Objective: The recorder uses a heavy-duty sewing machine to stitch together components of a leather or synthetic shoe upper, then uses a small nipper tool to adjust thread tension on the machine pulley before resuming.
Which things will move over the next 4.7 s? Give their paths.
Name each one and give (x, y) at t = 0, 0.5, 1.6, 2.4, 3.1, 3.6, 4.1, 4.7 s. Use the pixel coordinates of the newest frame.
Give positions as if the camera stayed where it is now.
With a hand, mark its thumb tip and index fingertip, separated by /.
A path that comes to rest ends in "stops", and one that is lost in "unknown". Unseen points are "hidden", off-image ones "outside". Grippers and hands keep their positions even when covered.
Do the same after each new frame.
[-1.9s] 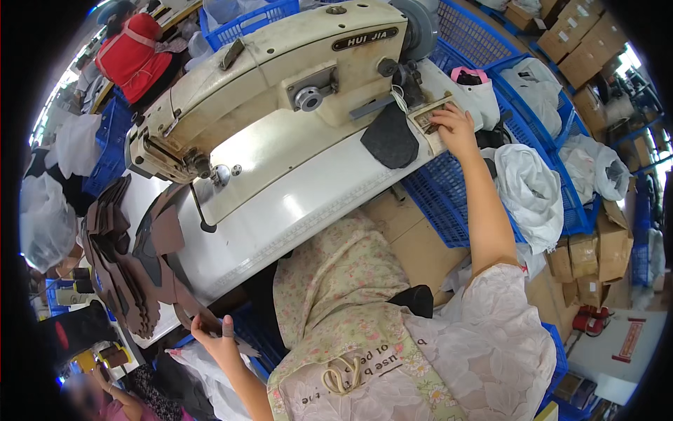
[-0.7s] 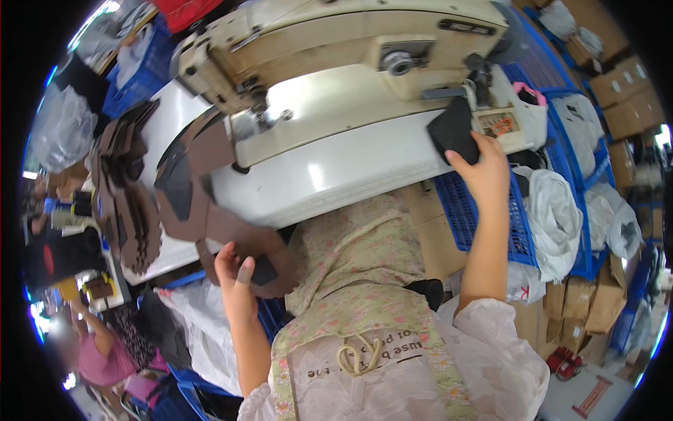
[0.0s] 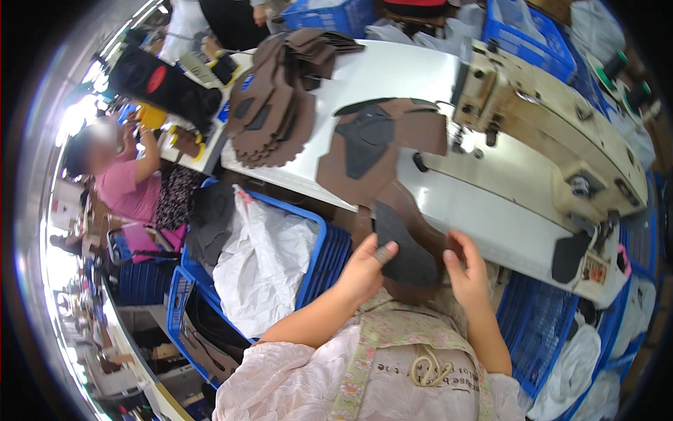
brown leather shoe upper: (384, 192) (414, 203) (417, 200) (421, 213) stops
black fabric patch: (405, 250) (442, 250) (433, 208) (403, 173) (431, 171) stops
left hand: (392, 245)/(398, 232) (439, 256)/(447, 236) (419, 209)/(418, 193) (418, 165)/(420, 149) (426, 178)/(440, 158) (425, 178)/(442, 161) (426, 178)/(447, 164) (424, 176)/(449, 166)
right hand: (446, 252)/(449, 236) (501, 187)/(496, 183) (462, 192)/(475, 168) (437, 204)/(461, 178) stops

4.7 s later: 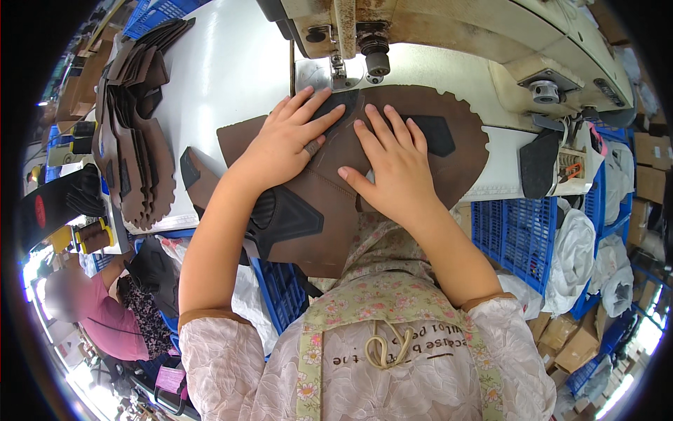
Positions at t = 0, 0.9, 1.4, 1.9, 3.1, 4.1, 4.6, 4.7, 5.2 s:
brown leather shoe upper: (329, 181) (326, 172) (321, 163) (322, 162) (313, 156) (308, 157) (312, 156) stops
black fabric patch: (328, 114) (323, 103) (314, 97) (318, 95) (311, 93) stops
left hand: (316, 136)/(343, 108) (300, 132)/(326, 103) unknown
right hand: (348, 170)/(363, 125) (338, 160)/(349, 112) (335, 151)/(348, 102) (335, 149)/(348, 101) (329, 152)/(345, 104) unknown

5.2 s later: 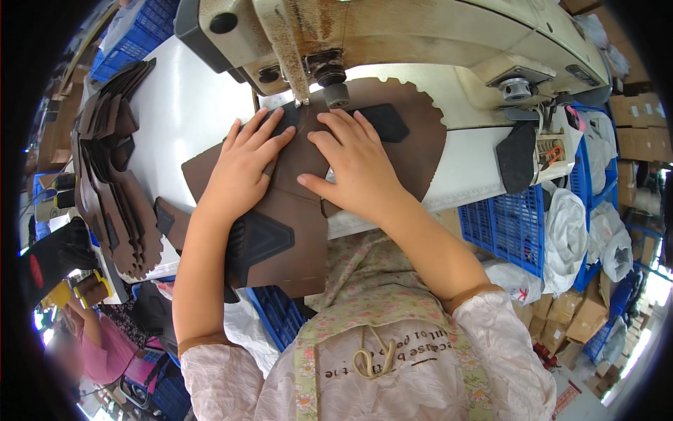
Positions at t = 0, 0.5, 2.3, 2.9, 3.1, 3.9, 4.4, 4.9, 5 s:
brown leather shoe upper: (291, 187) (301, 179) (321, 166) (335, 146) (336, 144) (321, 135) (312, 132) (306, 125) (306, 125)
black fabric patch: (278, 123) (268, 122) (270, 121) (273, 113) (272, 110) (271, 112) (266, 102) (264, 94) (264, 93)
left hand: (268, 154)/(289, 130) (273, 166)/(288, 133) (279, 177)/(299, 138) (302, 152)/(308, 116) (299, 148)/(308, 119) (291, 146)/(302, 129) (276, 135)/(292, 121) (271, 132)/(284, 118) (269, 133)/(284, 117)
right hand: (307, 179)/(320, 140) (318, 170)/(322, 131) (340, 137)/(329, 122) (356, 111)/(333, 96) (359, 107)/(336, 92) (349, 153)/(338, 131) (329, 150)/(325, 125) (325, 139)/(323, 115) (324, 138)/(322, 115)

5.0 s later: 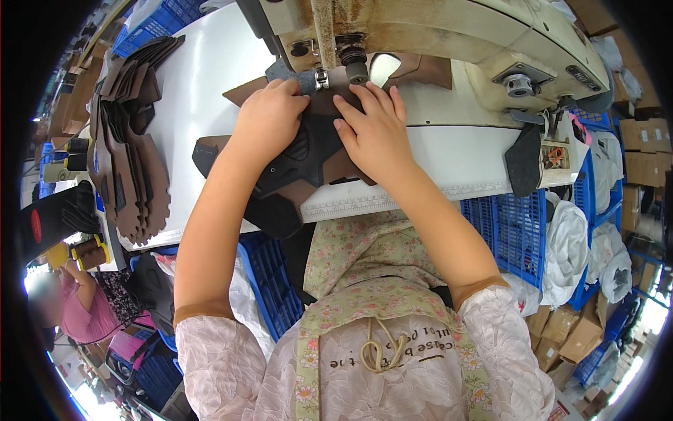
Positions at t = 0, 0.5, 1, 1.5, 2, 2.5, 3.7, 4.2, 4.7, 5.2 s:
brown leather shoe upper: (324, 108) (320, 107) (320, 106) (323, 104) (334, 104) (340, 96) (336, 101) (337, 102) (335, 98) (335, 94)
left hand: (289, 113)/(304, 100) (282, 118)/(297, 105) (281, 121)/(299, 105) (290, 129)/(304, 109) (310, 125)/(319, 111) (283, 115)/(314, 98) (278, 124)/(315, 107) (278, 124)/(312, 107) (280, 115)/(309, 97) (285, 107)/(310, 90)
right hand: (340, 122)/(340, 101) (340, 121)/(340, 100) (323, 131)/(342, 99) (333, 127)/(347, 94) (358, 101)/(354, 81) (305, 164)/(318, 126) (309, 158)/(312, 130) (308, 155)/(311, 128) (309, 145)/(314, 121) (308, 137)/(312, 113)

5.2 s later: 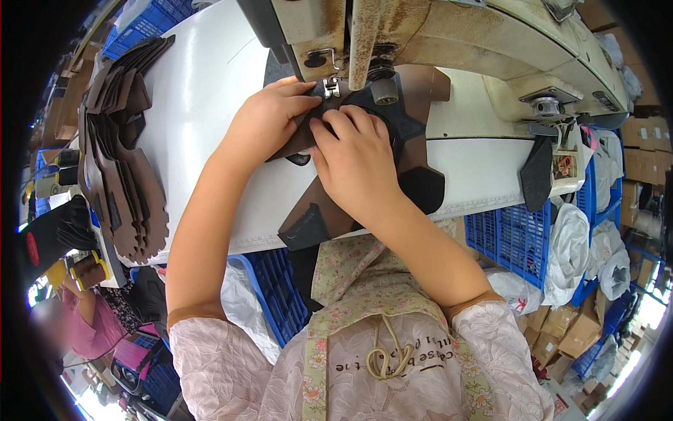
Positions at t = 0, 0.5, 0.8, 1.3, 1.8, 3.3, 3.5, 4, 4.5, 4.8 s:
black fabric patch: (284, 74) (276, 87) (272, 92) (272, 92) (274, 91) (272, 78) (270, 73) (268, 68) (268, 70) (267, 95)
left hand: (288, 116)/(316, 96) (307, 134)/(320, 104) (303, 134)/(322, 103) (300, 131)/(322, 104) (288, 139)/(321, 112) (292, 116)/(311, 97) (294, 108)/(311, 93) (291, 107)/(308, 94) (298, 103)/(306, 93) (306, 126)/(309, 108)
right hand: (316, 150)/(320, 124) (354, 139)/(344, 130) (359, 140)/(343, 128) (359, 141)/(348, 128) (333, 160)/(332, 149) (332, 150)/(326, 140) (328, 146)/(322, 136) (326, 141)/(320, 131) (326, 143)/(322, 134) (365, 139)/(348, 131)

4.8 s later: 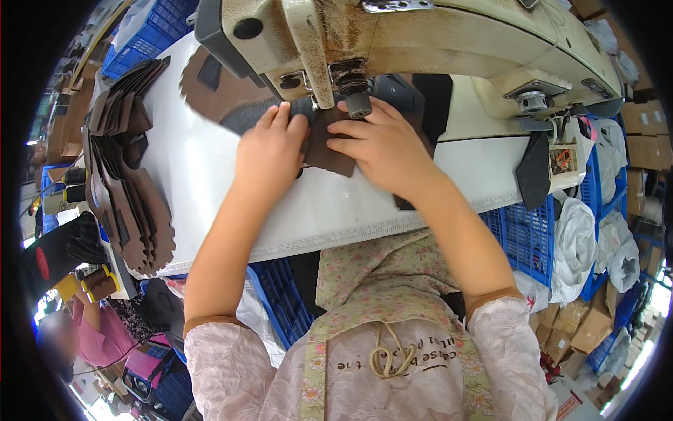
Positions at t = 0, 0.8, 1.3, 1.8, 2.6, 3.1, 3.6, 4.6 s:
brown leather shoe upper: (326, 118) (320, 120) (291, 107) (283, 110) (283, 109) (279, 105) (280, 103) (278, 97)
black fabric patch: (258, 114) (284, 123) (294, 127) (285, 124) (284, 124) (283, 121) (279, 122) (276, 116)
left hand: (298, 139)/(299, 123) (254, 143)/(283, 108) (280, 167)/(299, 134) (293, 157)/(312, 125) (290, 154)/(318, 117) (296, 154)/(313, 128) (293, 162)/(310, 131) (287, 154)/(304, 132)

